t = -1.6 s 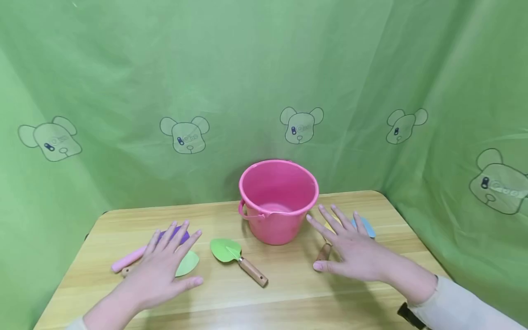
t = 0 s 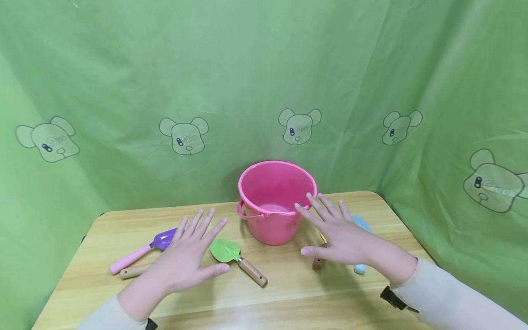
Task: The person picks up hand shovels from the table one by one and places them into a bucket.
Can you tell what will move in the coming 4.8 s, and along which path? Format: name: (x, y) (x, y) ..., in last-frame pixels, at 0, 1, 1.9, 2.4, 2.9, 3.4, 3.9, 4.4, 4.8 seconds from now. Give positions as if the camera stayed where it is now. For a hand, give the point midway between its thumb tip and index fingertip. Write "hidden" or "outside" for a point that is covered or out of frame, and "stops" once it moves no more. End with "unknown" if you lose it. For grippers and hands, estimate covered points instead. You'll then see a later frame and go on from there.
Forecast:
left hand: (241, 240) (265, 224) (276, 218) (276, 210) (278, 212) (277, 215) (276, 221) (273, 224) (272, 227)

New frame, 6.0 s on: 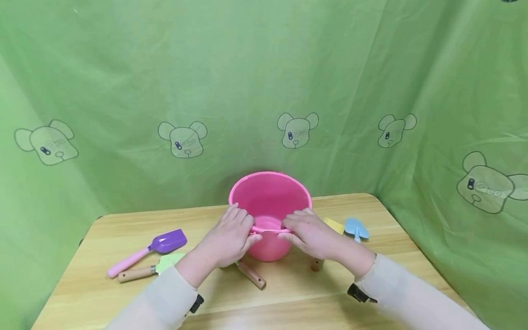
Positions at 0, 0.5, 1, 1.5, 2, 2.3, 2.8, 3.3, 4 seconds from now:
pink plastic bucket: (270, 215) (269, 218) (269, 220) (268, 224) (268, 230) (267, 232) (263, 234) stops
left hand: (269, 233) (269, 236) (268, 239) (267, 244) (267, 252) (266, 255) (261, 257) stops
right hand: (293, 236) (294, 240) (293, 242) (293, 248) (293, 256) (293, 260) (288, 262) stops

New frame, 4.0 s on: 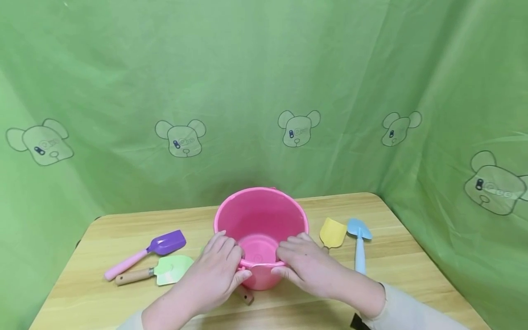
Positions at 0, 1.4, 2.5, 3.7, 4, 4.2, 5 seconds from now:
left hand: (260, 264) (260, 265) (255, 246) (190, 236) (174, 238) (168, 239) (157, 251)

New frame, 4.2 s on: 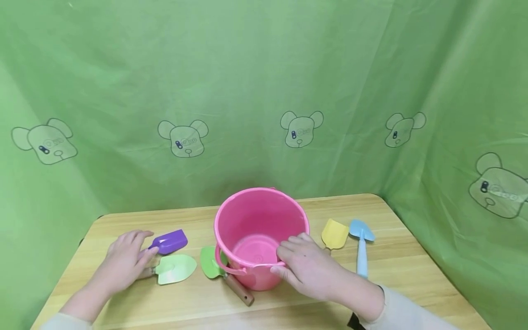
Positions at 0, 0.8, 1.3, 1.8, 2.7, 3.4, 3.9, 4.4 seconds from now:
purple shovel with pink handle: (153, 248) (153, 248) (151, 250) (151, 250) (151, 245) (154, 241) (163, 235) (170, 233)
left hand: (170, 238) (158, 250) (158, 255) (157, 257) (154, 253) (151, 248) (164, 240) (172, 231)

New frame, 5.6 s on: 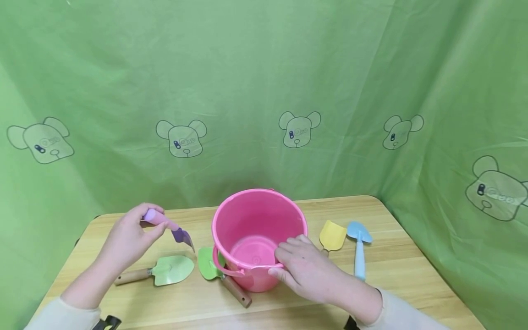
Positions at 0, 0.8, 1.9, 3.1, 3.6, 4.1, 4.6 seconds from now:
purple shovel with pink handle: (173, 227) (177, 212) (186, 191) (230, 203) (240, 215) (246, 225) (250, 231)
left hand: (179, 218) (181, 204) (181, 186) (228, 198) (242, 208) (250, 218) (260, 224)

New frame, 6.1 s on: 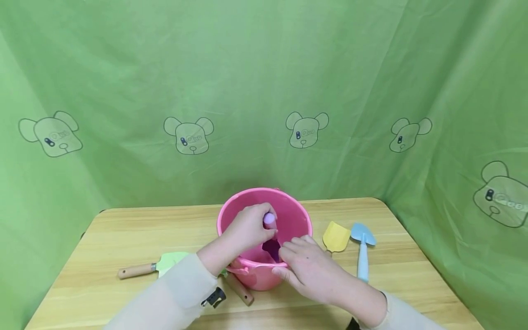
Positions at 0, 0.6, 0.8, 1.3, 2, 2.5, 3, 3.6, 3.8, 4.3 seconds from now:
purple shovel with pink handle: (271, 237) (268, 241) (265, 245) (262, 246) stops
left hand: (288, 225) (279, 231) (275, 237) (272, 243) (270, 244) (269, 244) (270, 227) (247, 218) (235, 216) (207, 224)

